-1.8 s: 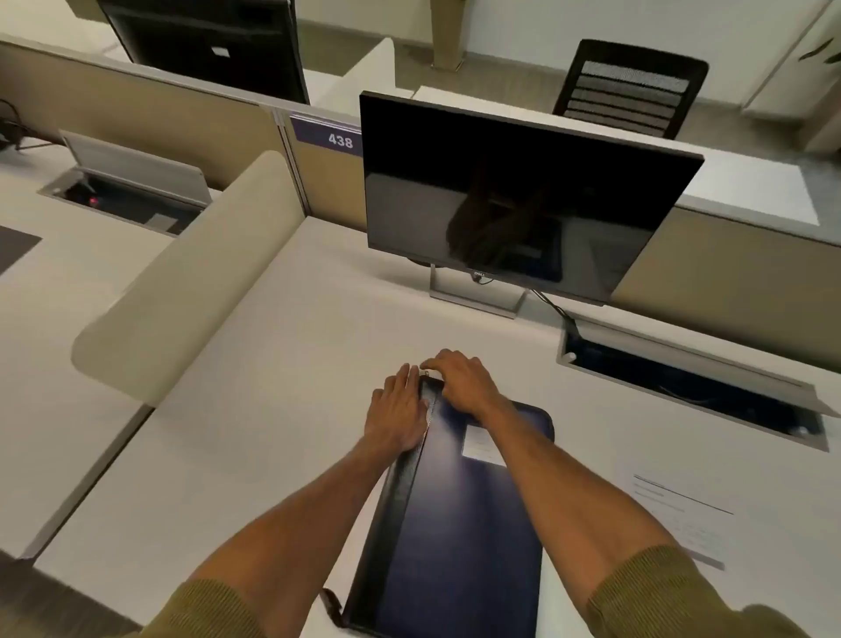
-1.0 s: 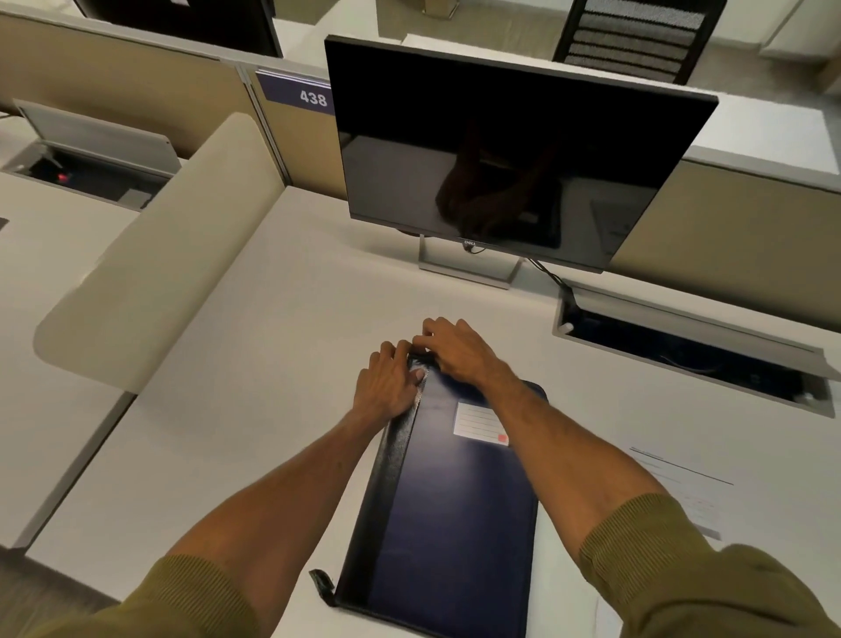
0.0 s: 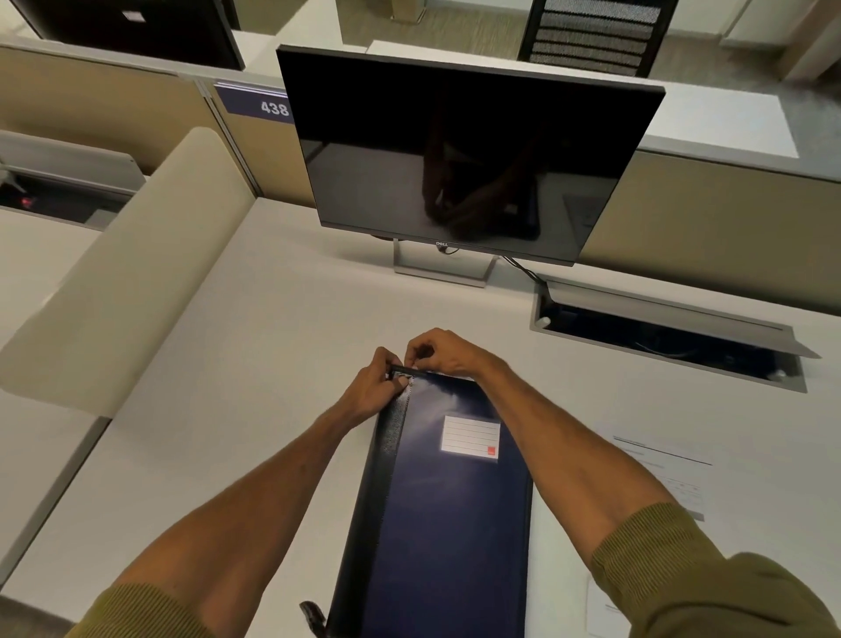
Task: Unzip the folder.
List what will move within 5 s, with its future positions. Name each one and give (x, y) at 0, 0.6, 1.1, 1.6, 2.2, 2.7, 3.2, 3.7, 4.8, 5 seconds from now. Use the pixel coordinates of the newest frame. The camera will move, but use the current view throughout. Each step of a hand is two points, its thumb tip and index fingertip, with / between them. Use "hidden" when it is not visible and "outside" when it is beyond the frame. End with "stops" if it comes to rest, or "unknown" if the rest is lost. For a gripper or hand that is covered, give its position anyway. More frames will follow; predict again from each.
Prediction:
navy blue zip folder: (440, 506) (426, 505) (410, 491) (422, 489) (418, 489) (419, 495) (413, 485) (419, 469) stops
left hand: (403, 377)/(396, 370) (383, 379)/(380, 372) (378, 370)/(374, 362) (460, 386)/(455, 365) (487, 389)/(481, 374) (503, 401)/(493, 383) (486, 375)/(476, 363) (492, 421)/(507, 381) (476, 471)/(499, 445) (478, 478)/(501, 444)
right hand: (422, 365)/(415, 369) (473, 380)/(469, 382) (511, 394)/(508, 392) (522, 397)/(517, 393) (524, 417)/(523, 416) (523, 415)/(523, 411) (507, 450)/(506, 449) (509, 469)/(508, 466) (520, 576)/(515, 573) (517, 597)/(515, 593)

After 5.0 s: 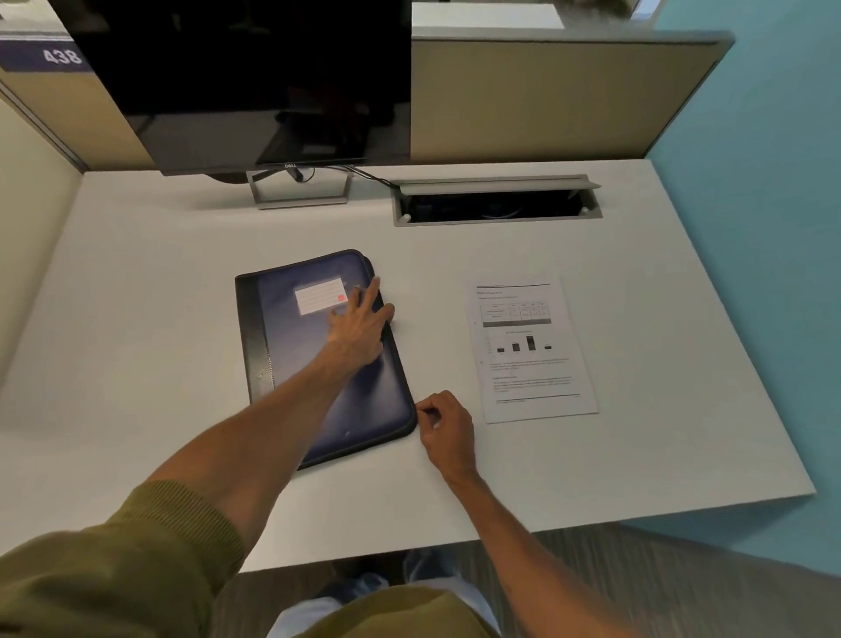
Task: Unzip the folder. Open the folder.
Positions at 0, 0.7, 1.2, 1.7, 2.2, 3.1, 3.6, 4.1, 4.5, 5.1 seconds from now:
navy blue zip folder: (323, 353) (324, 353) (325, 351) (325, 356) (319, 355) (329, 357) (332, 360) (333, 360) (359, 353) (345, 368)
left hand: (375, 344)/(387, 313) (399, 403)/(414, 379) (401, 402)/(413, 385) (310, 401)/(307, 356) (276, 426)/(255, 375) (284, 429)/(260, 380) (293, 430)/(252, 394) (295, 422)/(267, 402) (319, 410)/(297, 393) (299, 373)/(318, 393)
right hand: (426, 414)/(424, 413) (420, 430)/(421, 428) (348, 462)/(350, 462) (333, 467)/(335, 465) (316, 472)/(318, 470) (256, 503)/(260, 498) (314, 458)/(316, 475) (409, 402)/(416, 382) (434, 380)/(444, 374) (325, 324)/(319, 361)

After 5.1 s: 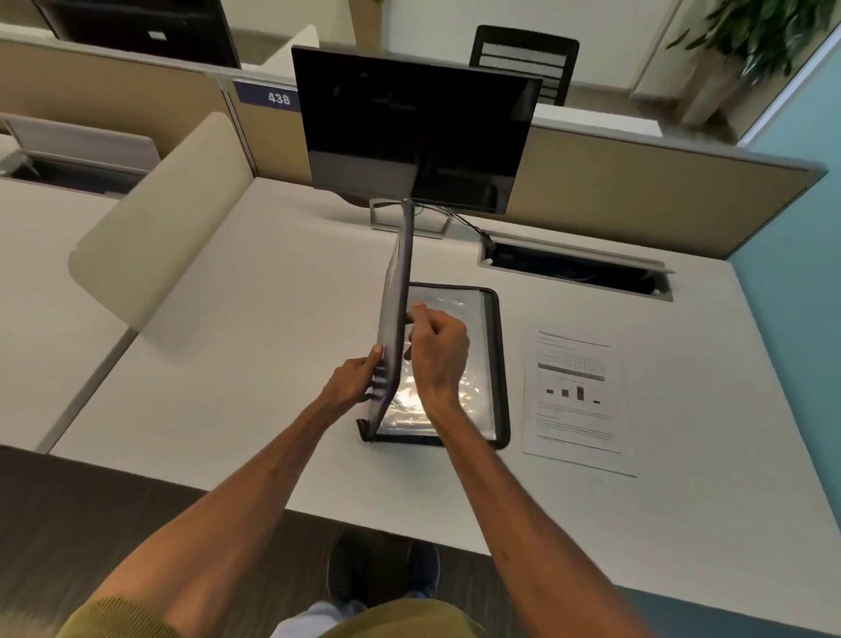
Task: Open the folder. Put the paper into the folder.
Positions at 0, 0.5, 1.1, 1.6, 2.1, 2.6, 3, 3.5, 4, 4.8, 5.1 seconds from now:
navy blue zip folder: (414, 358) (381, 357) (373, 357) stops
printed paper sheets: (577, 395) (577, 395) (577, 395) (577, 395) (577, 395) (574, 395) (571, 399) (570, 374) (601, 305) (543, 315) (476, 315)
left hand: (381, 346)/(387, 372) (286, 302)/(304, 313) (281, 360)/(252, 319) (347, 353)/(325, 318) (479, 366)/(468, 334) (559, 390)/(534, 355) (546, 376)/(532, 368) (551, 349)/(541, 339) (583, 299)/(572, 286) (513, 309)/(518, 310) (447, 301)/(445, 303)
right hand: (421, 303)/(407, 332) (306, 382)/(309, 342) (353, 415)/(355, 379) (374, 411)/(372, 377) (511, 397)/(509, 372) (625, 398)/(640, 384) (623, 393)/(639, 389) (629, 366)/(625, 361) (656, 311)/(656, 301) (590, 318)/(582, 315) (516, 311)/(508, 308)

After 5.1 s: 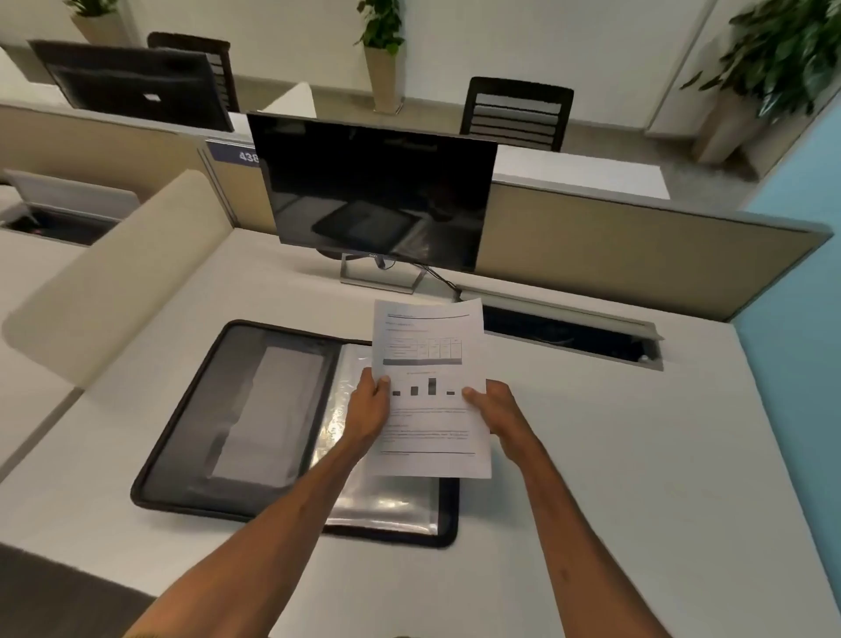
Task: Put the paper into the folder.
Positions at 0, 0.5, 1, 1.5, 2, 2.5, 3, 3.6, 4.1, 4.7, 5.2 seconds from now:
navy blue zip folder: (315, 424) (315, 424) (315, 424) (304, 438) stops
printed paper sheets: (430, 387) (400, 376) (443, 322) (439, 299) (439, 278) (396, 271) (385, 294) (410, 305) (413, 302) (406, 303) (386, 311)
left hand: (386, 377)/(388, 377) (357, 353)/(364, 355) (369, 368)/(371, 336) (371, 380)/(376, 347) (368, 371)/(374, 355) (385, 376)/(391, 368) (385, 373)/(390, 363) (360, 355)/(362, 349) (358, 354)/(358, 350) (355, 350)/(354, 347) (346, 345)/(348, 342)
right hand: (465, 389)/(460, 383) (433, 370)/(433, 370) (470, 329)/(469, 327) (462, 314)/(462, 309) (462, 300)/(460, 293) (423, 293)/(422, 289) (414, 308)/(412, 305) (439, 314)/(439, 312) (439, 311)/(438, 304) (433, 305)/(433, 302) (417, 304)/(417, 305)

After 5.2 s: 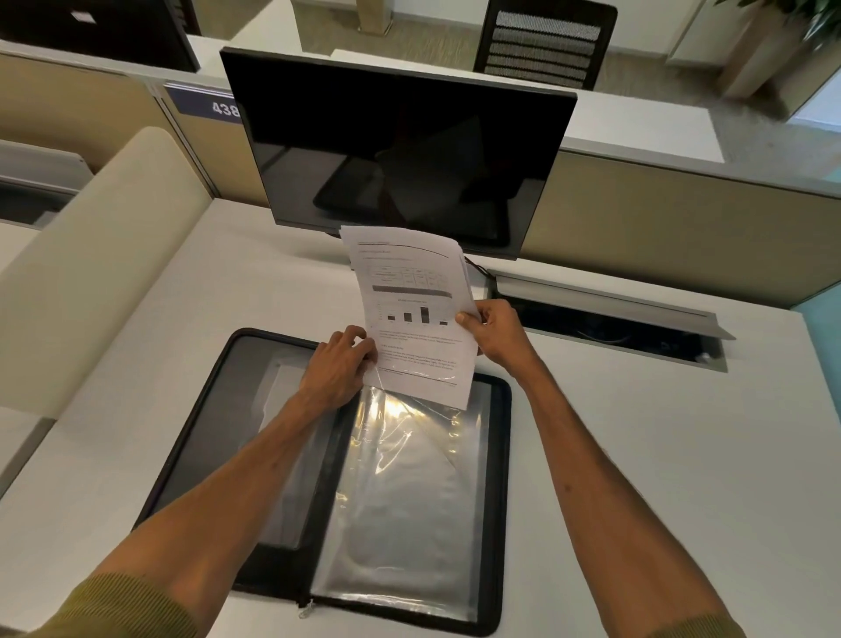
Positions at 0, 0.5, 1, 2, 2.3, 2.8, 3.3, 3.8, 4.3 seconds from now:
printed paper sheets: (415, 316) (441, 329) (439, 362) (437, 390) (428, 410) (420, 431) (414, 462) (412, 476) (407, 494)
left hand: (370, 360)/(371, 355) (396, 376)/(395, 363) (404, 378)/(401, 369) (413, 381)/(411, 368) (409, 374)/(409, 367) (413, 376)/(410, 361) (417, 378)/(415, 368) (423, 382)/(423, 377) (425, 383)/(423, 377)
right hand: (458, 314)/(456, 312) (474, 335)/(474, 327) (475, 365)/(473, 354) (482, 326)/(490, 309) (482, 347)/(478, 330) (460, 356)/(452, 344) (459, 378)/(449, 370) (461, 386)/(452, 383) (459, 405)/(451, 398)

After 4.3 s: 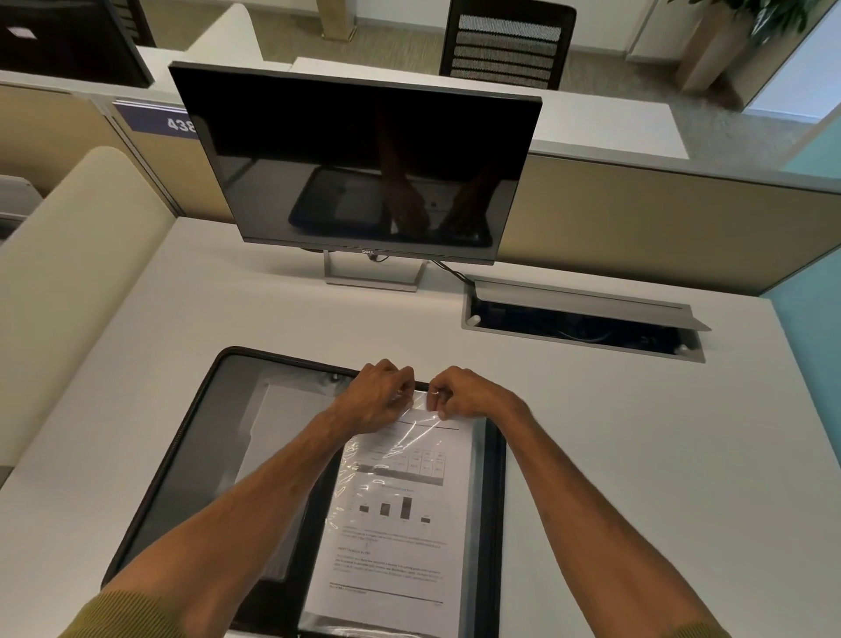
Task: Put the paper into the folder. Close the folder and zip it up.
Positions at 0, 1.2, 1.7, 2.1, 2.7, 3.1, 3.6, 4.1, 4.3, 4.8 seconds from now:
navy blue zip folder: (319, 502) (321, 506) (314, 502) (309, 507) (337, 598) outside (437, 547) (422, 521) (414, 498) (411, 489)
left hand: (408, 397)/(407, 391) (303, 439)/(323, 400) (186, 451)/(172, 419) (148, 470)/(148, 447) (221, 499)/(198, 459) (414, 550)/(396, 486) (440, 579)/(431, 517) (396, 566)/(394, 505) (365, 543)/(369, 488) (311, 571)/(333, 509)
right hand: (445, 417)/(436, 410) (419, 408)/(408, 375) (287, 462)/(280, 410) (270, 484)/(266, 442) (360, 532)/(364, 479) (462, 545)/(458, 523) (518, 554)/(518, 538) (429, 556)/(444, 503) (421, 534)/(437, 482) (416, 528)/(430, 480)

